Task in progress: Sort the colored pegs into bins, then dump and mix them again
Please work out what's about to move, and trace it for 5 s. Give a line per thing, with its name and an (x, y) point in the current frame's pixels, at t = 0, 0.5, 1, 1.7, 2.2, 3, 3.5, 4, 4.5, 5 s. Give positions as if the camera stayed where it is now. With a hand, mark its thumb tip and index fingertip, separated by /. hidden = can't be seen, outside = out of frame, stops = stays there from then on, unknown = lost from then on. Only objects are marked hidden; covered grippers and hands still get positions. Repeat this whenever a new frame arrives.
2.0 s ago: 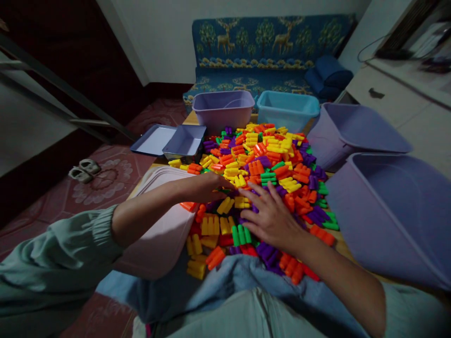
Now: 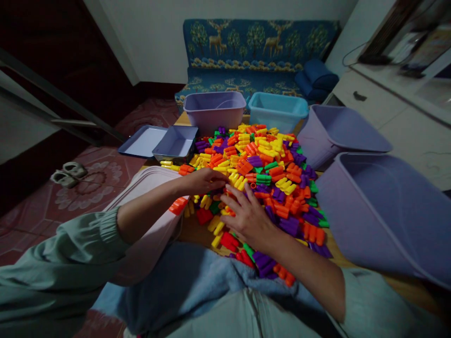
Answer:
left hand: (228, 185)/(231, 185) (222, 240)/(238, 240) (243, 207)/(255, 193) (221, 244)/(237, 237) (226, 215)/(239, 214) (232, 186)/(236, 180) (244, 247)/(260, 216) (244, 228)/(262, 209) (258, 142)/(256, 133) (217, 182)/(216, 157)
right hand: (227, 222)/(223, 220) (282, 270)/(263, 258) (263, 208)/(255, 197) (251, 260)/(240, 254) (249, 257)/(237, 253) (289, 233)/(290, 213) (281, 261)/(283, 224) (261, 245)/(271, 206) (263, 156)/(271, 133) (292, 196)/(308, 174)

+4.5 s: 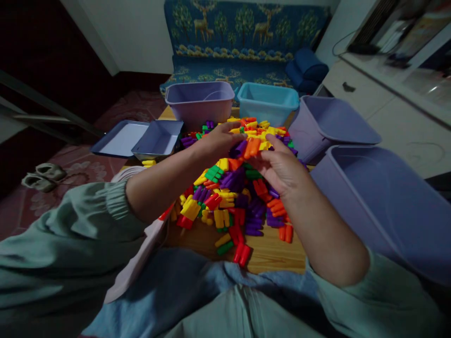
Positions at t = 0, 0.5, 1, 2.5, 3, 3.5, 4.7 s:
pile of multicolored plastic pegs: (238, 180) (240, 177) (240, 177) (247, 180) (245, 176) (248, 177) (239, 176)
left hand: (246, 136)/(244, 126) (204, 181)/(202, 153) (215, 182)/(223, 154) (187, 180)/(192, 167) (175, 214)/(183, 192) (189, 198)/(201, 186) (238, 159)/(239, 145)
right hand: (252, 151)/(261, 126) (283, 193)/(299, 169) (253, 181)/(268, 157) (193, 221)/(189, 213) (194, 249)/(188, 220) (201, 194)/(198, 196) (261, 147)/(268, 128)

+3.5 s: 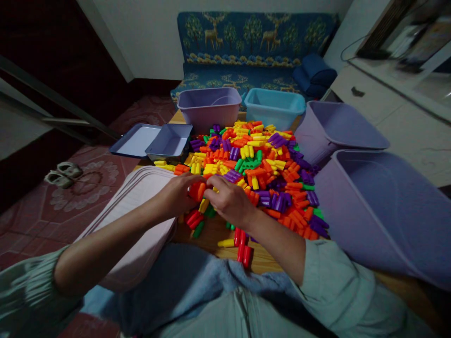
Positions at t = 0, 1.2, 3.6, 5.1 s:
left hand: (196, 197)/(207, 186) (243, 161)/(244, 148) (242, 160)/(246, 153) (246, 163)/(250, 157)
right hand: (208, 194)/(205, 195) (266, 150)/(273, 132) unknown

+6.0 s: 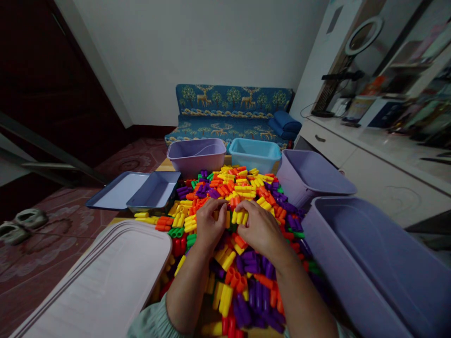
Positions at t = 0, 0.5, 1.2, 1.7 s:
yellow peg block: (240, 218) (240, 207) (236, 208) (234, 209)
right hand: (245, 224)/(237, 212) (235, 210)/(237, 204) (232, 213)/(234, 204) (229, 220)/(230, 207)

